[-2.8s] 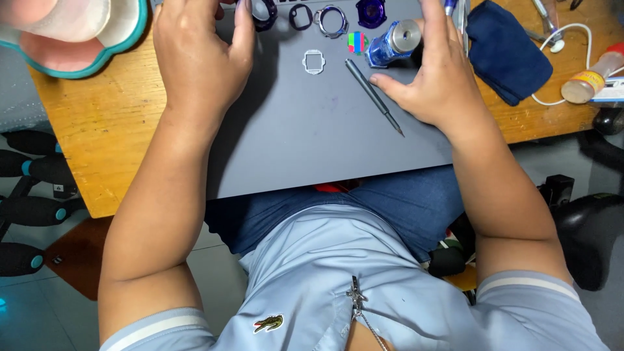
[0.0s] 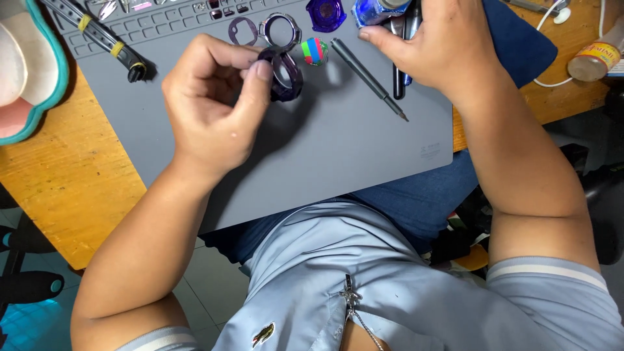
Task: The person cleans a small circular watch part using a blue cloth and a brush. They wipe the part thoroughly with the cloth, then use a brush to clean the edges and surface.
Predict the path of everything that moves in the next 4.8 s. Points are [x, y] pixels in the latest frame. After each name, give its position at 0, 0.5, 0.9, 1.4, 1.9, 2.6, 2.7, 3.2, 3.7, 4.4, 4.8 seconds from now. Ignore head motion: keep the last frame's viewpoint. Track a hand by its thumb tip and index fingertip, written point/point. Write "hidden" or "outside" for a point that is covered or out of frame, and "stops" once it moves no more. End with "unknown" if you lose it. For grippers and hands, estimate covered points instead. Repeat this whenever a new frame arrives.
dark purple round watch case: [280, 74] [256, 45] [267, 78] [266, 77] [265, 76] [235, 75] [229, 66] [215, 62] [206, 93] [227, 151] [243, 124]
dark blue cloth: [519, 44] [476, 28] [375, 96] [249, 78] [239, 58] [235, 57] [235, 48] [232, 52] [226, 47] [218, 124] [259, 129]
left hand: [262, 62]/[251, 68] [234, 46]/[218, 40] [245, 93]/[220, 88] [246, 94]/[237, 81] [237, 77]/[246, 66] [237, 82]/[216, 41] [221, 72]/[205, 39] [195, 56]/[189, 33] [181, 92]/[175, 70] [195, 149]/[193, 134] [216, 113]/[221, 93]

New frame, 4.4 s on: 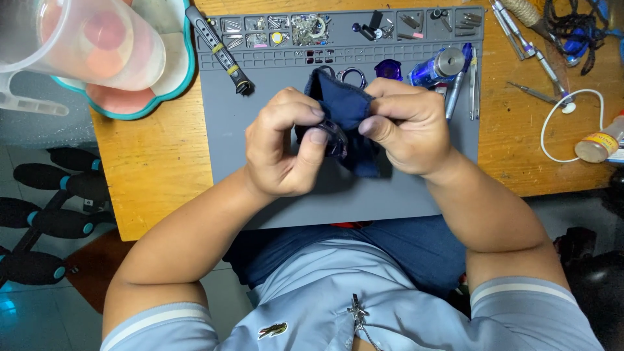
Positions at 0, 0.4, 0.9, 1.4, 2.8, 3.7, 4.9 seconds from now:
dark purple round watch case: [331, 139] [341, 126] [344, 125] [347, 124] [369, 116] [368, 100] hidden
dark blue cloth: [346, 113] [374, 119] [354, 121] [374, 121] [371, 143] [349, 123] [338, 116]
left hand: [318, 130]/[321, 120] [331, 112]/[340, 100] [336, 122]/[346, 103] [332, 117]/[344, 102] [328, 126]/[330, 108] [312, 80]/[323, 97] [306, 87]/[328, 83]
right hand: [357, 113]/[357, 129] [400, 94]/[379, 110] [349, 130]/[359, 87] [385, 93]/[378, 84] [356, 130]/[354, 116] [359, 102]/[360, 65] [353, 126]/[348, 118]

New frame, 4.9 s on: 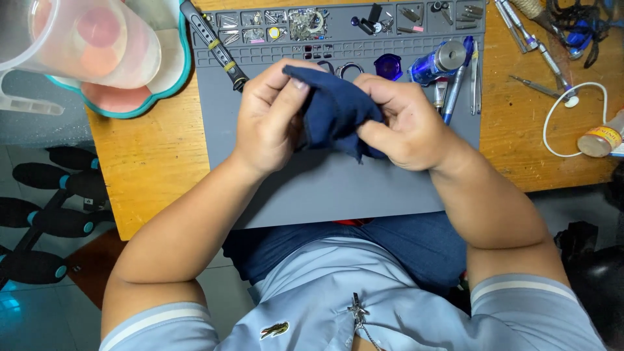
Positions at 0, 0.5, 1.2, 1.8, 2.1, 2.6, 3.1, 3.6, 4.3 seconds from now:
dark blue cloth: [336, 110] [356, 117] [358, 121] [358, 117] [362, 113] [356, 109] [365, 106] [368, 92] [361, 106]
left hand: [304, 81]/[326, 76] [324, 121]/[346, 99] [342, 113]/[352, 97] [340, 106]/[342, 95] [337, 107]/[345, 95] [339, 108]/[342, 98] [354, 129]/[342, 111] [355, 124]/[347, 92] [345, 116]/[347, 100]
right hand: [353, 120]/[348, 113] [357, 105]/[361, 101] [355, 101]/[350, 85] [357, 97]/[363, 89] [361, 97]/[359, 83] [365, 90]/[358, 70] [362, 100]/[357, 83] [372, 104]/[373, 99] [367, 96]/[372, 92]

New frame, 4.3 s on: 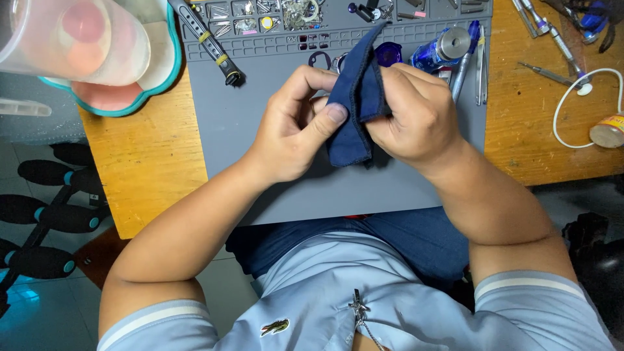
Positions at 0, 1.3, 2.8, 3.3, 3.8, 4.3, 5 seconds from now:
dark blue cloth: [357, 99] [360, 98] [402, 151] [391, 132] [363, 108] [364, 110] [359, 122]
left hand: [340, 110]/[342, 93] [352, 127]/[344, 97] [350, 155]/[365, 145] [347, 135]/[371, 119] [346, 126]/[345, 64] [358, 134]/[364, 89] [351, 121]/[352, 78]
right hand: [363, 88]/[370, 84] [363, 90]/[378, 94] [357, 124]/[344, 68] [345, 139]/[321, 77] [342, 109]/[373, 43] [354, 120]/[349, 53] [344, 115]/[351, 87]

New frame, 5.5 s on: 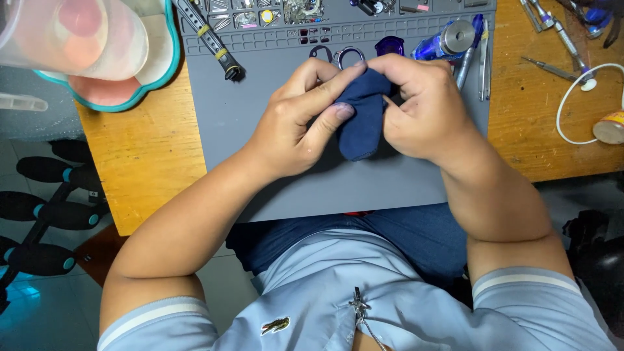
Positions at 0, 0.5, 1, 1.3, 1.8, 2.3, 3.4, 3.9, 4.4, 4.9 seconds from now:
dark blue cloth: [362, 111] [361, 108] [347, 119] [364, 135] [345, 127] [342, 114] [321, 69] [329, 71] [341, 79] [331, 69]
left hand: [344, 107]/[360, 67] [345, 107]/[357, 69] [336, 98]/[338, 90] [355, 128]/[351, 125] [335, 113]/[330, 115] [328, 95]/[346, 75] [317, 84]/[315, 77] [321, 79]/[320, 33] [332, 93]/[339, 72] [326, 93]/[334, 63]
right hand: [376, 93]/[358, 79] [380, 99]/[357, 71] [364, 86]/[355, 83] [367, 76]/[375, 99] [359, 89]/[359, 85] [378, 84]/[375, 68] [406, 83]/[415, 51] [379, 88]/[390, 56] [357, 98]/[362, 67] [347, 105]/[350, 73]

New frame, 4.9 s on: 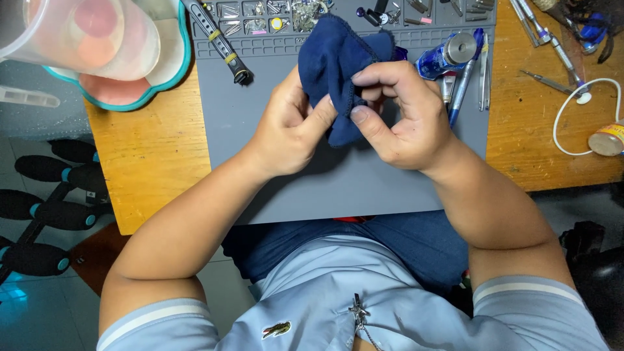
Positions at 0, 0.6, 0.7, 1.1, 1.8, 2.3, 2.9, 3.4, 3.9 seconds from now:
dark blue cloth: [341, 73] [344, 75] [340, 76] [327, 74] [335, 82] [329, 89] [338, 70] [337, 70] [341, 72]
left hand: [336, 96]/[344, 68] [340, 100]/[339, 93] [341, 102]/[335, 98] [331, 87]/[331, 109] [339, 96]/[311, 121] [339, 104]/[332, 120] [354, 80]/[346, 127] [349, 84]/[342, 120] [350, 84]/[349, 103]
right hand: [355, 109]/[359, 78] [362, 105]/[364, 86] [361, 106]/[364, 89] [356, 107]/[359, 88] [359, 115]/[363, 100] [347, 122]/[355, 99] [438, 82]/[471, 53] [448, 67]/[472, 64] [485, 67]/[508, 45]

